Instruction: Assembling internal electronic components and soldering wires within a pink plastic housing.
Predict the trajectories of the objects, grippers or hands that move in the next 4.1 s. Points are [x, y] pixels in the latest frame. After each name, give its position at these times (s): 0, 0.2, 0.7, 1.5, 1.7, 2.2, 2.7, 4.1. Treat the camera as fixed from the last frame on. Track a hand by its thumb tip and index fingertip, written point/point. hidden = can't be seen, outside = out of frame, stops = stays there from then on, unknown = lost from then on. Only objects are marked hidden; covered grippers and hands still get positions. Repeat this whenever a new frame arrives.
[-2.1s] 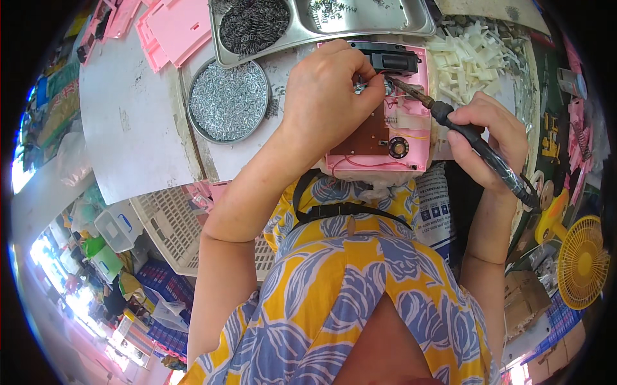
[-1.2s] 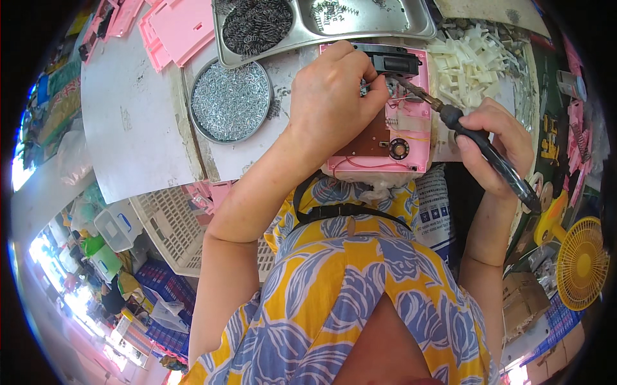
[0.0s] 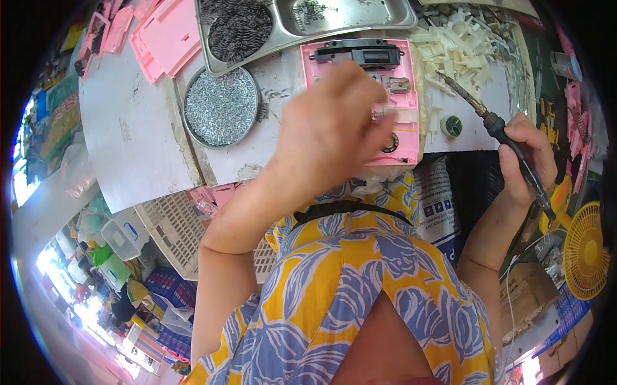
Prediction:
black soldering iron: [501, 136] [503, 135] [438, 105] [487, 183] [470, 178] [465, 177] [482, 180] [521, 192]
left hand: [384, 110]/[374, 98] [399, 131]/[397, 123] [391, 126]/[385, 120] [387, 132]/[388, 128] [387, 132]/[388, 125] [387, 131]/[389, 125] [384, 137]/[392, 130] [375, 148]/[381, 142]
right hand: [499, 147]/[508, 126] [503, 148]/[512, 128] [413, 123]/[425, 88] [489, 190]/[492, 162] [467, 187]/[468, 165] [458, 184]/[458, 163] [478, 188]/[481, 164] [525, 201]/[528, 177]

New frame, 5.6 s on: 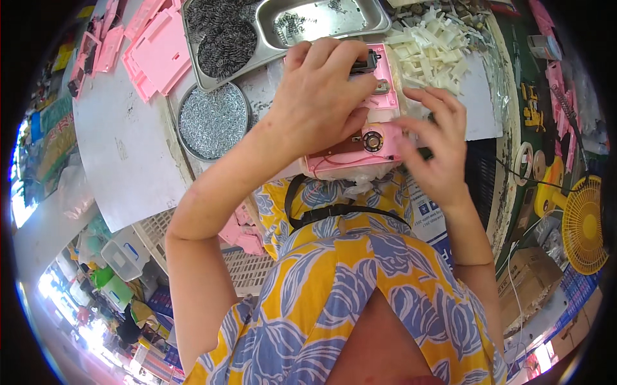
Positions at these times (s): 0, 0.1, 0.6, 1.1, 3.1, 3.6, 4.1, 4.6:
pink plastic housing cover: hidden hidden hidden hidden [544, 108] [490, 111] [355, 69] [350, 105]
left hand: [358, 104]/[367, 86] [352, 99]/[359, 84] [351, 106]/[372, 92] [344, 116]/[359, 99] [335, 83]/[327, 78] [371, 103]/[365, 58] [339, 115]/[286, 49] [339, 146]/[298, 81]
right hand: [394, 136]/[398, 119] [397, 109]/[404, 98] [389, 88]/[403, 84] [378, 106]/[383, 96] unknown

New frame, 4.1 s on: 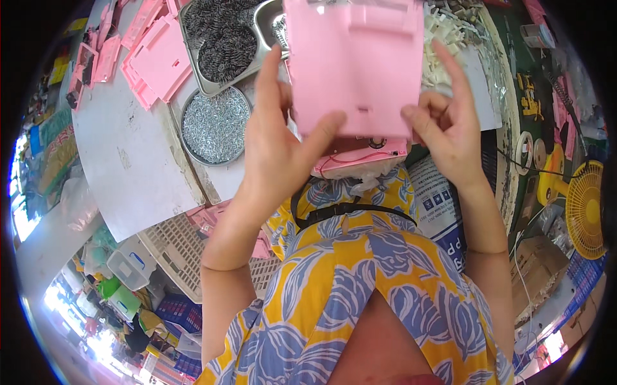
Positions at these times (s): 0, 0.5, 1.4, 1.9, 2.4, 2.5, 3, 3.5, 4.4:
pink plastic housing cover: [355, 67] [352, 103] [343, 106] stops
gray electric screwdriver: hidden hidden hidden hidden hidden [340, 43] [280, 74] [290, 72] [368, 126]
left hand: [341, 113]/[285, 51] [343, 144]/[298, 82] [223, 127]/[211, 119] [221, 106]/[215, 111] [314, 165]/[306, 166] [324, 167]/[314, 171] [325, 168]/[319, 173] [310, 164]/[300, 164] [330, 144]/[325, 140]
right hand: [406, 112]/[415, 54] [400, 130]/[396, 89] outside unknown

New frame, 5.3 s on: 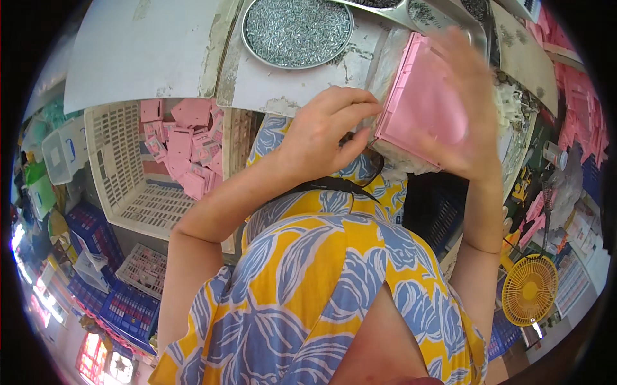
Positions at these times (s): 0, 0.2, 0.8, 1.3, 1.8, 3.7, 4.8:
left hand: [363, 128]/[379, 109] [366, 136]/[383, 118] [370, 140]/[379, 120] [377, 134]/[382, 119] [368, 124]/[378, 115] [370, 127]/[360, 117] [355, 132]/[333, 119]
right hand: [421, 110]/[442, 55] [396, 135]/[391, 107] [391, 130]/[392, 105] [401, 120]/[401, 102] [402, 128]/[390, 106] [394, 126]/[397, 108] [389, 130]/[388, 113]

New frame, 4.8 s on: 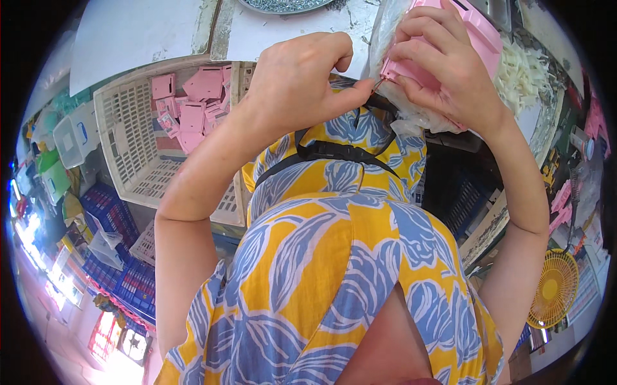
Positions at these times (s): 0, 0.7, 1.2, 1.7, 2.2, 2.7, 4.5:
small silver screw: hidden hidden hidden hidden [480, 81] [481, 96] hidden
left hand: [364, 82]/[337, 67] outside outside outside [466, 76]/[479, 70] [471, 96]/[479, 90] [462, 92]/[472, 80]

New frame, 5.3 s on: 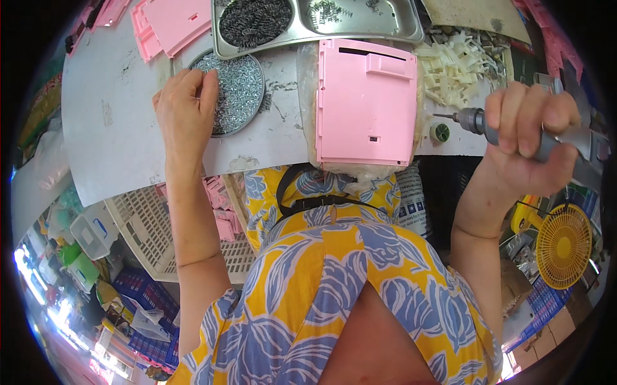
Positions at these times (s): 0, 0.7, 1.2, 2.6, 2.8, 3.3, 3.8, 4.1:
gray electric screwdriver: [535, 142] [525, 171] [527, 70] [441, 70] [445, 43] [424, 21] outside outside
small silver screw: [198, 97] [388, 136] hidden hidden hidden hidden hidden hidden
small silver screw: hidden hidden hidden [290, 95] [304, 80] [302, 70] hidden hidden
left hand: [214, 76]/[204, 89] [376, 139]/[381, 132] [228, 89]/[222, 87] [320, 95]/[312, 81] [241, 90]/[235, 87] [315, 119]/[299, 114] [312, 135]/[315, 126] [313, 137]/[314, 127]
right hand: [568, 162]/[546, 119] [552, 257]/[533, 174] [520, 47]/[499, 39] [542, 136]/[455, 42] [541, 64]/[449, 3] [525, 21]/outside outside outside

